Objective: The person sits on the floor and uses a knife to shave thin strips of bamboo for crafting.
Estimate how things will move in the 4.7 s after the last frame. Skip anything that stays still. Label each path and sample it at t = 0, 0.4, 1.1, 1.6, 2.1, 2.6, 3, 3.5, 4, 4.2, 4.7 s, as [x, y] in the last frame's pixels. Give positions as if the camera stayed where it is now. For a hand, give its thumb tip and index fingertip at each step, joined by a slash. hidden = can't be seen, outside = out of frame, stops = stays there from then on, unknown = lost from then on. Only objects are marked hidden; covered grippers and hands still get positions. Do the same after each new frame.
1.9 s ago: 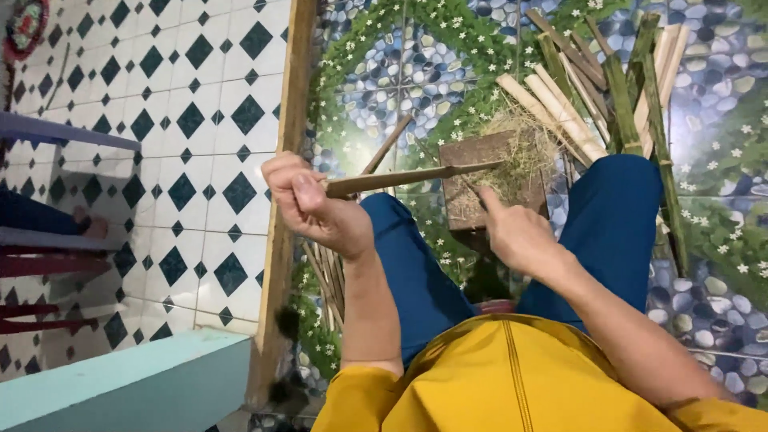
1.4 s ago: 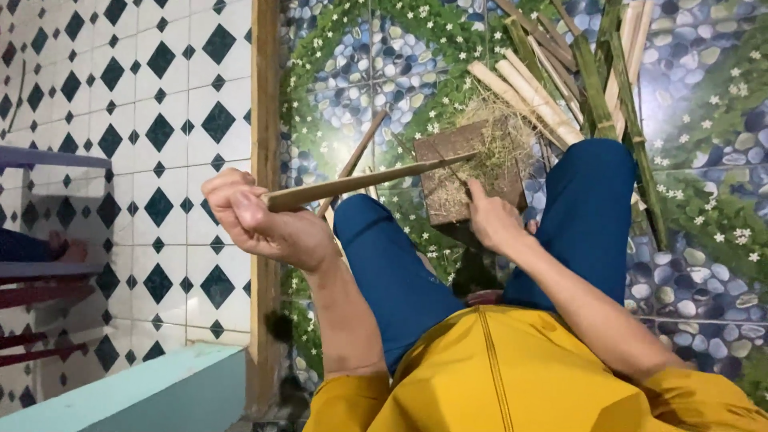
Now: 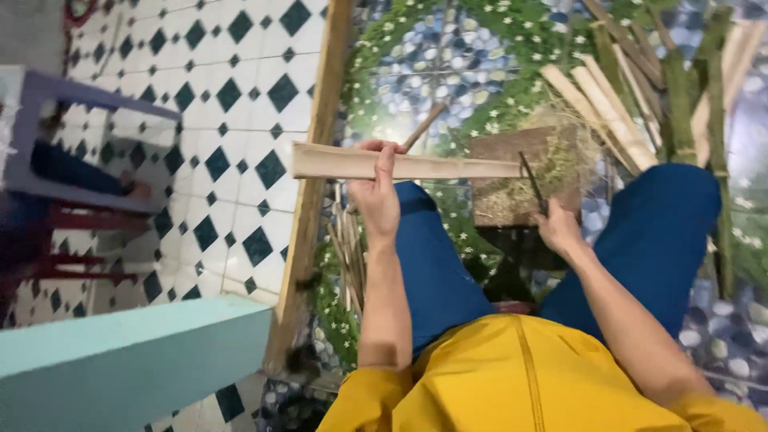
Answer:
flat bamboo strip: [402, 166] [414, 152] [456, 134] [437, 241] [436, 241] [437, 246] [436, 254] [472, 215] [478, 211] [477, 212] [449, 250]
dark-bladed knife: [533, 185] [528, 183] [548, 160] [489, 207] [486, 200] [524, 189] [555, 176] [577, 104] [584, 94] [564, 107] [512, 194]
left hand: [391, 143]/[387, 138] [460, 152]/[461, 146] [461, 107]/[463, 103] [466, 201]/[471, 215] [471, 195]/[473, 211] [469, 206]/[470, 223] [467, 218]/[470, 223] [474, 210]/[476, 197] [479, 214]/[482, 201] [475, 210]/[481, 202] [467, 211]/[468, 226]
right hand: [536, 216]/[547, 215] [530, 213]/[540, 210] [547, 196]/[557, 180] [508, 229]/[504, 207] [511, 231]/[516, 217] [540, 208]/[540, 199] [564, 198]/[570, 193] [545, 122]/[546, 132] [548, 115]/[550, 119] [537, 139]/[532, 158] [525, 211]/[535, 208]

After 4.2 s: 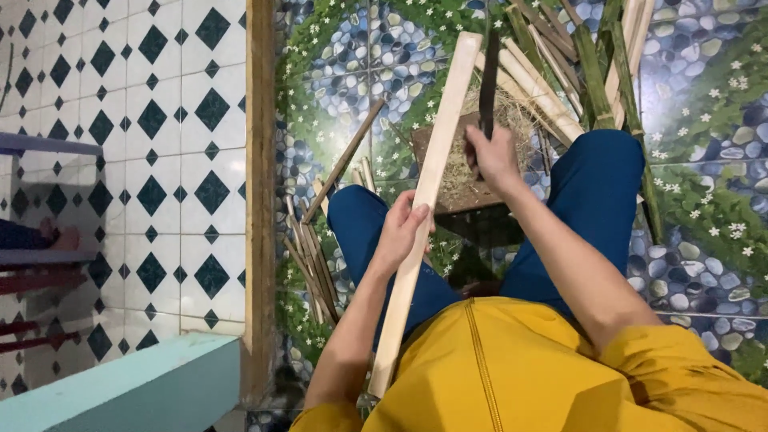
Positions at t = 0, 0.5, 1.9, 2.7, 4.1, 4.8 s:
flat bamboo strip: [425, 206] [407, 246] [413, 246] [412, 245] [397, 247] [393, 245]
dark-bladed knife: [488, 90] [459, 180] [459, 182] [478, 151] [484, 154] [430, 198]
left hand: [423, 205]/[428, 196] [418, 205]/[422, 220] [433, 219]/[436, 212] [430, 218]/[435, 213] [409, 209]/[417, 218] [405, 212]/[414, 213]
right hand: [469, 125]/[468, 144] [474, 194]/[483, 190] [477, 202]/[480, 195] [503, 177]/[500, 165] [500, 181]/[500, 170] [459, 218]/[457, 203]

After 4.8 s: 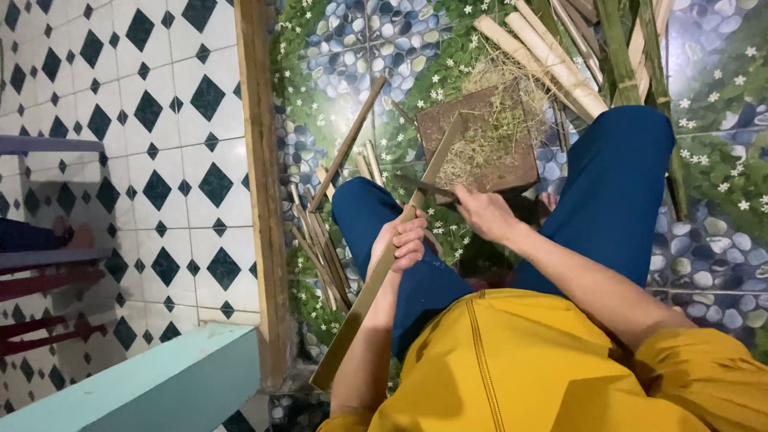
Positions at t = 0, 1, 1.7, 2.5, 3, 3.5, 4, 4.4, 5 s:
flat bamboo strip: [395, 244] [394, 244] [411, 248] [430, 218] [437, 223] [437, 226] [437, 214] stops
dark-bladed knife: [432, 190] [477, 134] [486, 142] [455, 147] [469, 139] [457, 168] [447, 163] [466, 149] [453, 166]
left hand: [406, 208]/[415, 210] [390, 201]/[420, 211] [422, 227]/[426, 217] [438, 197]/[435, 188] [446, 212]/[442, 207] [444, 212]/[441, 207] [442, 212]/[436, 201] [439, 215]/[436, 202] [432, 205]/[429, 213]
right hand: [463, 210]/[461, 195] [503, 169]/[501, 152] [511, 173]/[509, 163] [489, 168]/[484, 157] [506, 163]/[502, 153] [496, 180]/[490, 175] [488, 173]/[479, 165] [503, 169]/[496, 157] [490, 179]/[482, 169]

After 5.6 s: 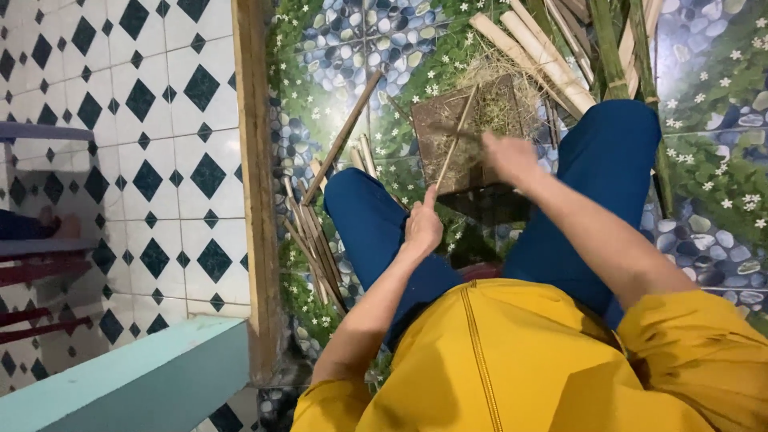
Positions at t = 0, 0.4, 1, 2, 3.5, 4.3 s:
flat bamboo strip: [430, 206] [430, 207] [432, 216] [427, 219] [426, 230] [416, 237]
dark-bladed knife: [463, 134] [458, 146] [485, 113] [444, 168] [450, 175] [472, 139]
left hand: [428, 220]/[432, 186] [429, 224]/[433, 188] [436, 229]/[433, 198] [433, 220]/[424, 200] [430, 200]/[438, 202] [423, 199]/[440, 197]
right hand: [491, 150]/[487, 137] [486, 162]/[484, 154] [512, 134]/[513, 127] [477, 183]/[470, 174] [480, 192]/[477, 180] [498, 160]/[493, 150]

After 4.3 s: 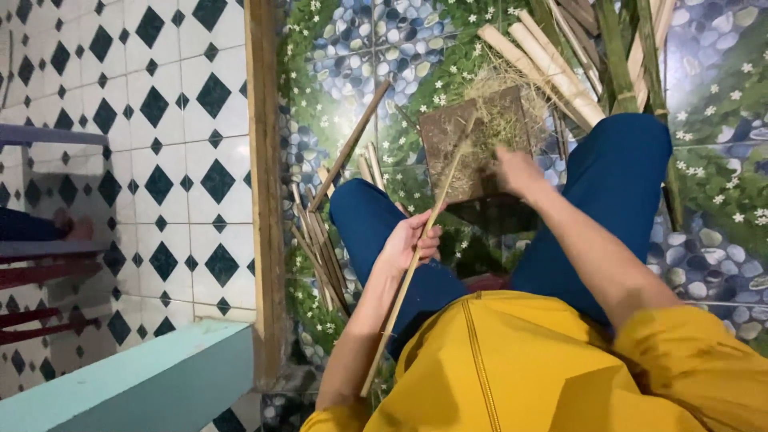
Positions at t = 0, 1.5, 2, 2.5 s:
dark-bladed knife: [478, 148] [479, 143] [483, 160] [452, 172]
left hand: [428, 208]/[445, 206] [414, 200]/[425, 225] [417, 204]/[432, 212] [422, 205]/[432, 214]
right hand: [504, 169]/[499, 159] [496, 174]/[496, 164] [499, 181]/[500, 174] [474, 192]/[474, 183]

